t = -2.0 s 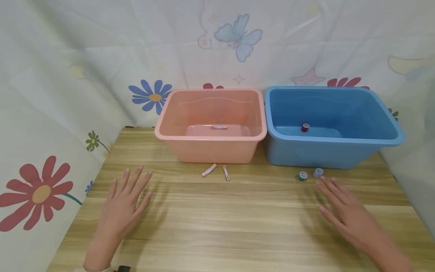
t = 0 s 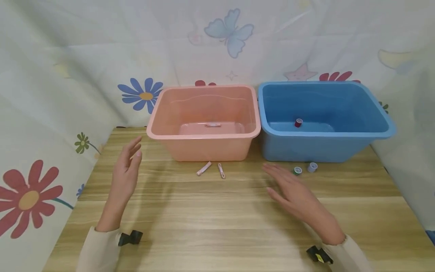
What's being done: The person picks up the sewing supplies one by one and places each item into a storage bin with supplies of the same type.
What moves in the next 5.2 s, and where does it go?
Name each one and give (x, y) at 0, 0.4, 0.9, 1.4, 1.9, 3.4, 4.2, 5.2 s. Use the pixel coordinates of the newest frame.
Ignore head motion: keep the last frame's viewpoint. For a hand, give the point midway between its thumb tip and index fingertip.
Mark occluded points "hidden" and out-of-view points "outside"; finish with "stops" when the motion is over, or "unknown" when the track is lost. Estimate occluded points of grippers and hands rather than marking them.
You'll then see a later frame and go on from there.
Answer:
pale pink clip: (221, 171) (221, 171) (221, 171) (221, 171) (221, 171) (222, 175) (224, 173) (235, 167)
left hand: (139, 143) (141, 135) (148, 127) (152, 123) stops
right hand: (259, 177) (246, 175) (234, 173) (231, 170) (221, 168) (217, 174) (217, 172) (228, 168)

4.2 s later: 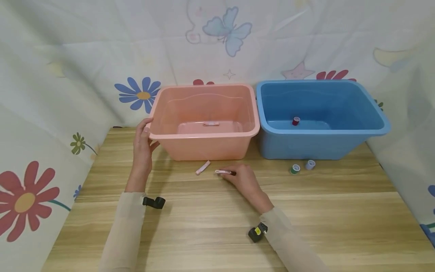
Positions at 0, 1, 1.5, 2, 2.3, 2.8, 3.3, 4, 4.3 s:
pale pink clip: (224, 172) (235, 166) (236, 163) (238, 158) (237, 155) (237, 150) (234, 141) (229, 109) (226, 88)
right hand: (216, 171) (228, 167) (229, 163) (231, 158) (230, 156) (230, 151) (227, 141) (222, 112) (219, 93)

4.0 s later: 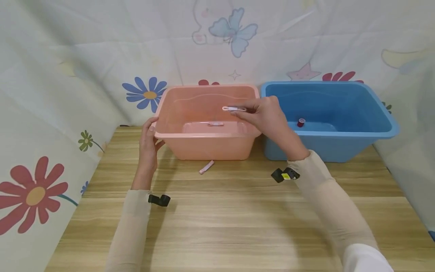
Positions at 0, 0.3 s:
pale pink clip: (234, 109) (231, 88)
right hand: (227, 112) (224, 93)

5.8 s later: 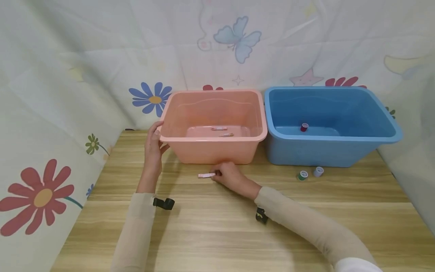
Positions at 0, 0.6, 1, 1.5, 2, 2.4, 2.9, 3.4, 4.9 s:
pale pink clip: (207, 175) (215, 181) (212, 181) (214, 181) (218, 180) (222, 176) (225, 171) (231, 163) (236, 149)
right hand: (207, 175) (213, 179) (207, 182) (206, 183) (209, 182) (211, 177) (214, 171) (220, 163) (223, 149)

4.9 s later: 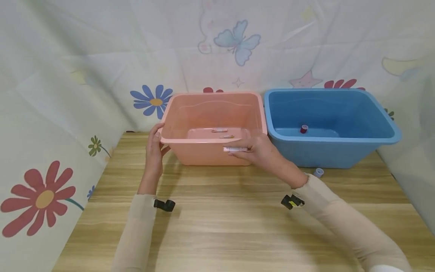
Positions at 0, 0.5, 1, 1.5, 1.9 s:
pale pink clip: (235, 150) (239, 143) (235, 129) (225, 119) (218, 100)
right hand: (223, 150) (226, 145) (221, 134) (213, 125) (206, 106)

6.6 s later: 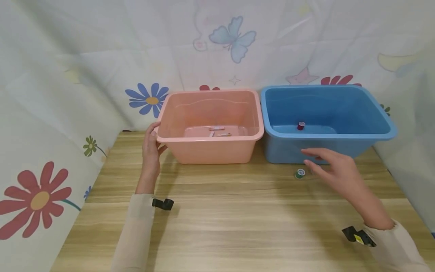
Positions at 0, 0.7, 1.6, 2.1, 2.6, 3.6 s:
right hand: (296, 158) (301, 168) (295, 172) (292, 174) stops

